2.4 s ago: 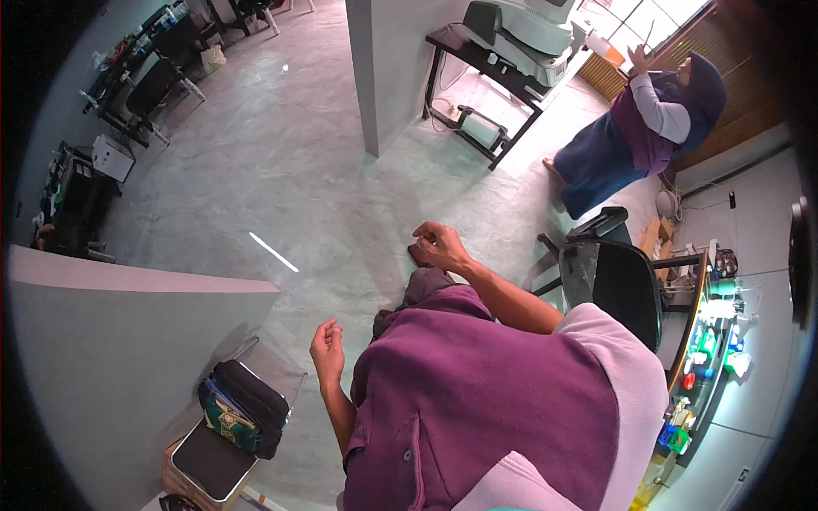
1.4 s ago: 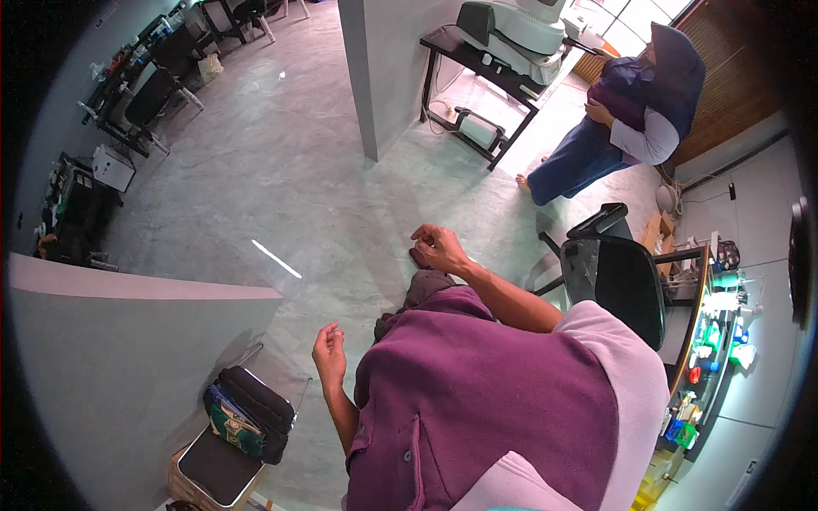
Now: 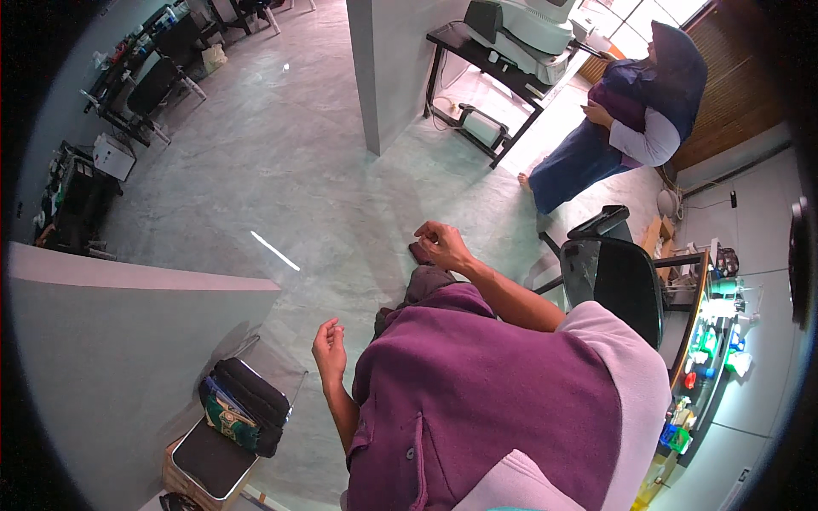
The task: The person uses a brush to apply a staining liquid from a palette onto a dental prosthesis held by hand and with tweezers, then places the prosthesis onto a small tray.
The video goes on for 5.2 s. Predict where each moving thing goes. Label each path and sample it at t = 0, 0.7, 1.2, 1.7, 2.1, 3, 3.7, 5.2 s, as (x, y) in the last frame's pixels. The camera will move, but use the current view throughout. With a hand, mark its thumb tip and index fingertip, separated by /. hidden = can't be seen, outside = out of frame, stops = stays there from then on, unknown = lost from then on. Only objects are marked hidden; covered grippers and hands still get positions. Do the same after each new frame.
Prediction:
left hand: (337, 329)/(335, 319) (338, 328)/(336, 318) (331, 329)/(338, 333) (317, 331)/(320, 347) (288, 347)/(297, 367) (331, 499)/(345, 490) outside outside/(503, 506)
right hand: (423, 240)/(418, 235) (423, 238)/(418, 233) (420, 240)/(415, 234) (333, 295)/(325, 291) (244, 330)/(233, 329) (249, 449)/(249, 448) outside outside

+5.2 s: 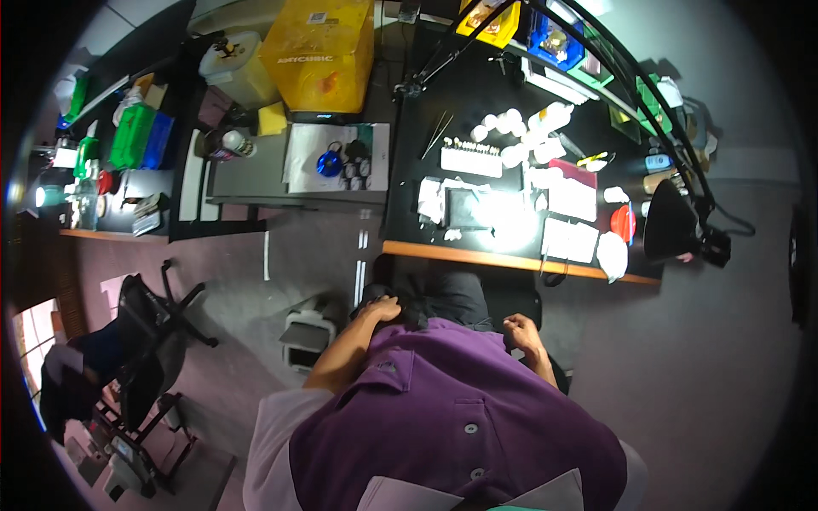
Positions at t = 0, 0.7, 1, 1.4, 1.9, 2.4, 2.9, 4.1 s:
left hand: (401, 304)/(395, 298) (463, 287)/(455, 280) (465, 278)/(456, 270) (457, 256)/(448, 246) (476, 265)/(473, 256) (548, 389)/(558, 364) (532, 381)/(527, 369) (446, 281)/(438, 272)
right hand: (507, 324)/(507, 323) (565, 314)/(565, 319) (561, 294)/(564, 294) (527, 280)/(532, 276) (536, 300)/(531, 295) (547, 274)/(548, 273) (552, 269)/(552, 269) (543, 261)/(548, 264)

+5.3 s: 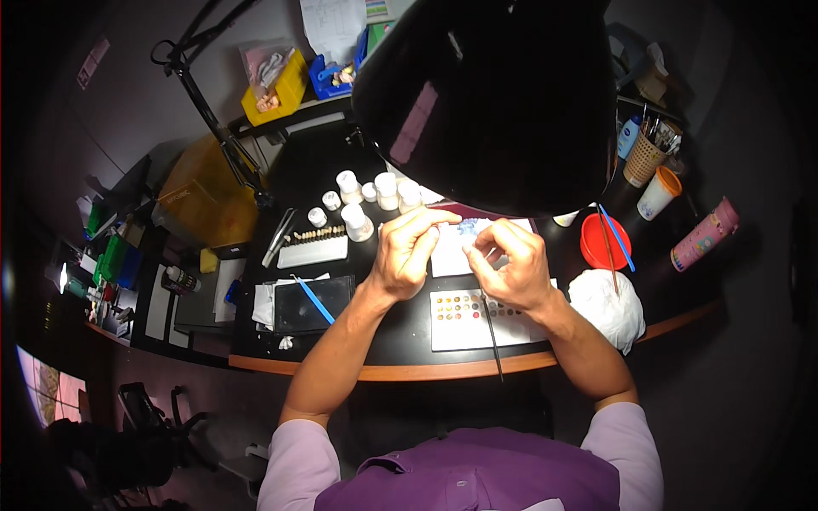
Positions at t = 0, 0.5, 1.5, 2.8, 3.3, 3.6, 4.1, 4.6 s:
thin black-handled brush: (493, 335) (493, 335) (491, 333) (524, 269) (518, 306) (520, 314) (519, 317) (526, 314)
metal locking tweezers: (433, 234) (442, 253) (426, 230) (445, 246) (451, 257) (453, 260) (447, 261) (453, 257)
small dental crown prosthesis: hidden (451, 260) (439, 234) (452, 250) (457, 264) (458, 267) (453, 269) (458, 263)
left hand: (434, 231)/(450, 220) (434, 258)/(456, 249) (415, 236)/(429, 226) (441, 252)/(464, 228) (448, 267)/(468, 244) (447, 270)/(469, 249) (444, 271)/(468, 252) (451, 262)/(469, 241)
right hand: (471, 247)/(483, 247) (504, 230)/(509, 228) (515, 329)/(499, 331) (509, 250)/(506, 231) (487, 284)/(494, 278) (487, 290)/(497, 291) (485, 294)/(498, 295) (486, 282)/(499, 285)

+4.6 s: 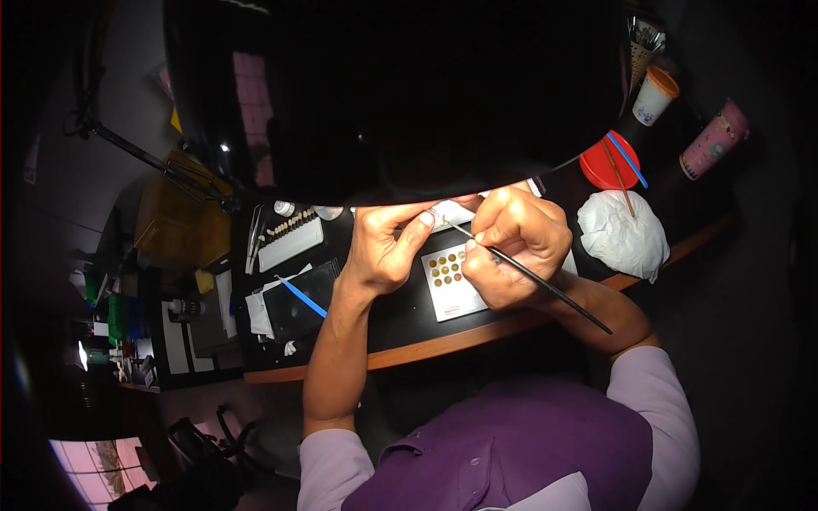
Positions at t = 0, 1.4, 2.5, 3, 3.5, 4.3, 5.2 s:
thin black-handled brush: (529, 275) (530, 271) (512, 269) (512, 271) (511, 274) (509, 281) (504, 282)
left hand: (430, 221)/(446, 190) (430, 224)/(444, 194) (419, 215)/(418, 249) (420, 217)/(435, 223) (419, 221)/(445, 205) stops
right hand: (474, 239)/(490, 242) (475, 242)/(492, 239) (459, 236)/(469, 232) (459, 238)/(470, 236) (464, 247)/(477, 247) (467, 251)/(478, 253) (467, 254)/(475, 255)

